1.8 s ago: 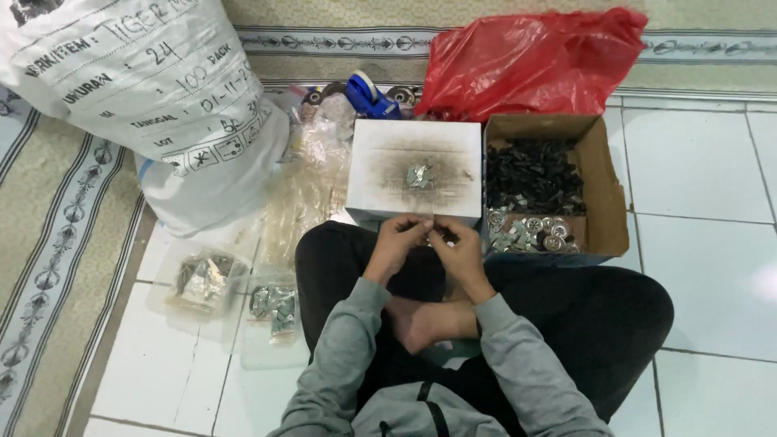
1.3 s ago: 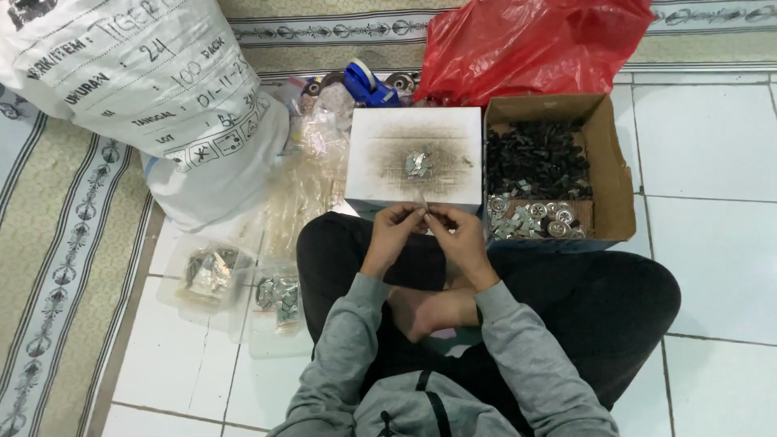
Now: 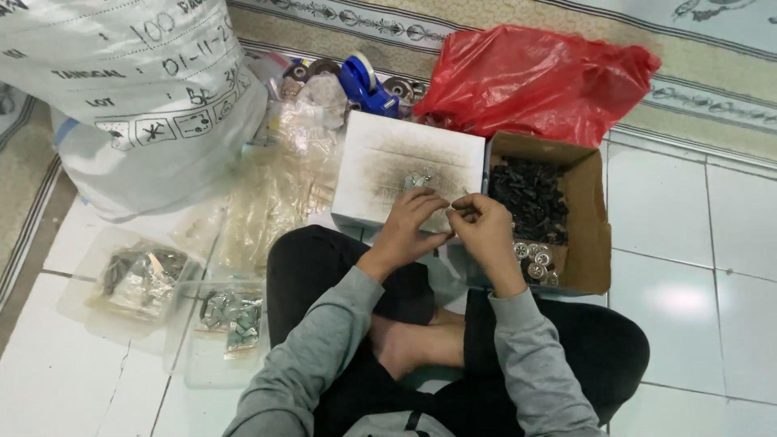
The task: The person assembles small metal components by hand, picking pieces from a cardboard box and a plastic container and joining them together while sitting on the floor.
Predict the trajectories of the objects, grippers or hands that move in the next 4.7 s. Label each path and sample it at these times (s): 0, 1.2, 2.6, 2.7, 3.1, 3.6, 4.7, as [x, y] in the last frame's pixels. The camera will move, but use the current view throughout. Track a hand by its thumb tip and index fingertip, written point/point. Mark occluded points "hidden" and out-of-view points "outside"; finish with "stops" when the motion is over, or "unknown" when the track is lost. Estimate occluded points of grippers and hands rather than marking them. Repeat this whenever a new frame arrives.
small clear zip bag: [444, 215] [393, 180] [394, 179] [394, 176] [382, 179] [386, 181] [386, 173]
left hand: [448, 232]/[450, 203] [404, 189]/[395, 163] [408, 189]/[397, 161] [408, 187]/[396, 160] [403, 178]/[388, 150] [402, 183]/[390, 157] [402, 173]/[386, 149]
right hand: [454, 214]/[454, 207] [420, 186]/[419, 174] [404, 155]/[399, 145] [410, 150]/[403, 140] [388, 255]/[390, 255] [392, 251]/[393, 253] [411, 198]/[411, 177]

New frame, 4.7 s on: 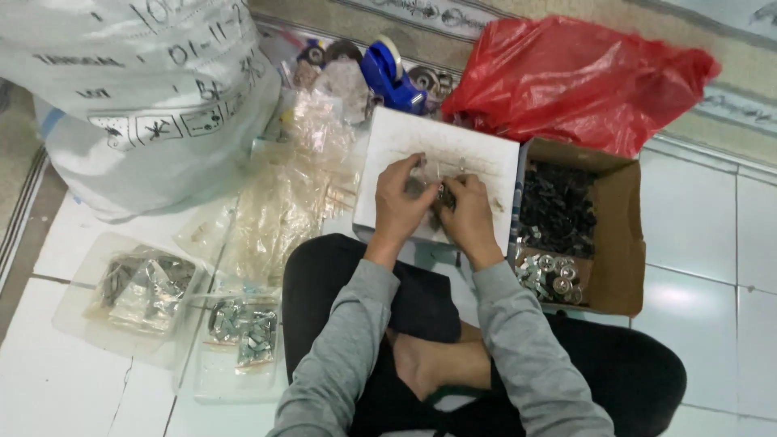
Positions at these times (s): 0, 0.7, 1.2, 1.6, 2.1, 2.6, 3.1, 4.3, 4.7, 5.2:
right hand: [441, 206]/[442, 183] [464, 167]/[466, 155] [450, 196]/[460, 172] [444, 202]/[444, 185] [462, 186]/[470, 167] [446, 173]/[448, 146] [435, 223]/[470, 193] [444, 175]/[438, 162] [448, 217]/[479, 197] [443, 196]/[445, 178]

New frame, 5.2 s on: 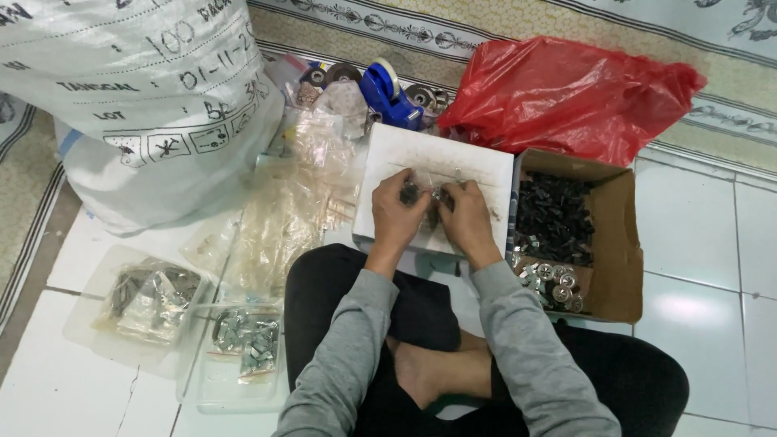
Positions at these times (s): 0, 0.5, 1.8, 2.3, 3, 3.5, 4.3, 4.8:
bunch of small silver metal clips: [441, 204] [445, 203] [443, 215] [438, 190] [446, 205] [445, 207] [418, 200] [413, 198]
right hand: [441, 205]/[442, 188] [461, 183]/[462, 183] [439, 183]/[433, 172] [444, 196]/[444, 177] [455, 233]/[442, 202] [452, 214]/[451, 206] [441, 170]/[441, 172] [462, 177]/[459, 173]

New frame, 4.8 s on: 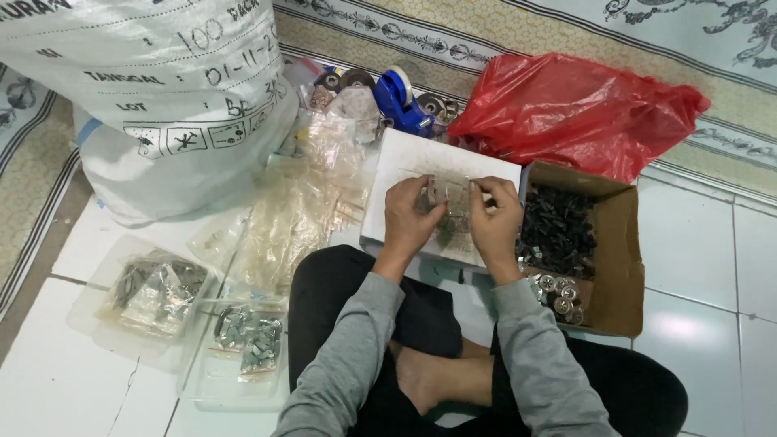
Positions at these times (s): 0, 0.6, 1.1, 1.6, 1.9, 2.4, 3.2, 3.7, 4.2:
right hand: [475, 185]/[471, 181] [452, 221]/[456, 209] [452, 217]/[453, 207] [453, 189]/[452, 176] [460, 235]/[481, 213] [461, 224]/[462, 220] [465, 221]/[487, 196] [470, 211]/[467, 206] [473, 220]/[476, 216]

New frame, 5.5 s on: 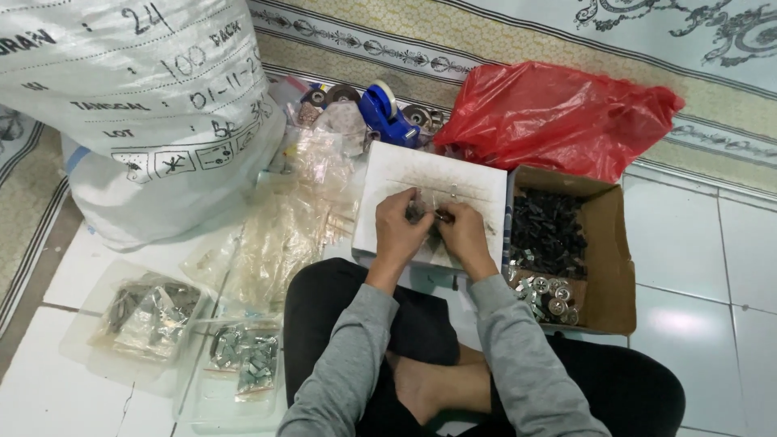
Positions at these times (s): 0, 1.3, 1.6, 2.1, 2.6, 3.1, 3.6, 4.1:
right hand: [439, 220]/[438, 210] [439, 194]/[436, 185] [457, 215]/[459, 207] [446, 221]/[450, 215] [460, 198]/[461, 182] [455, 200]/[455, 192] [449, 202]/[449, 195] [432, 191]/[433, 185]

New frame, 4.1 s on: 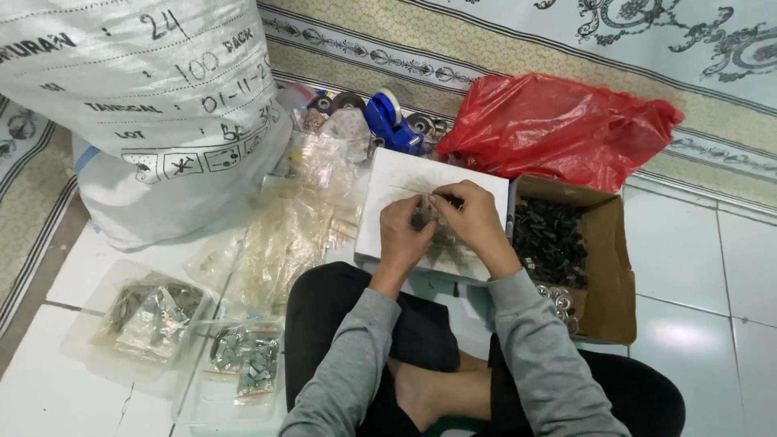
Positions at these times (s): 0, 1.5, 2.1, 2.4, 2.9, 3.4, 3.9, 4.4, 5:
small clear zip bag: [422, 215] [451, 229] [433, 233] [441, 232] [440, 234] [444, 231] [447, 231] [444, 244] [406, 258]
bunch of small silver metal clips: [420, 220] [449, 234] [433, 234] [441, 232] [440, 234] [444, 231] [447, 231] [444, 245] [406, 259]
left hand: [434, 223]/[421, 198] [448, 210]/[448, 209] [430, 232]/[425, 219] [428, 229]/[429, 214] [428, 253]/[439, 218] [438, 245]/[431, 214] [436, 238]/[434, 216] [437, 242]/[431, 227] [383, 264]/[379, 246]
right hand: [433, 197]/[434, 192] [462, 218]/[462, 219] [436, 248]/[437, 221] [441, 246]/[454, 214] [434, 260]/[442, 220] [457, 245]/[453, 210] [445, 242]/[454, 220] [453, 237]/[458, 225] [419, 254]/[422, 233]

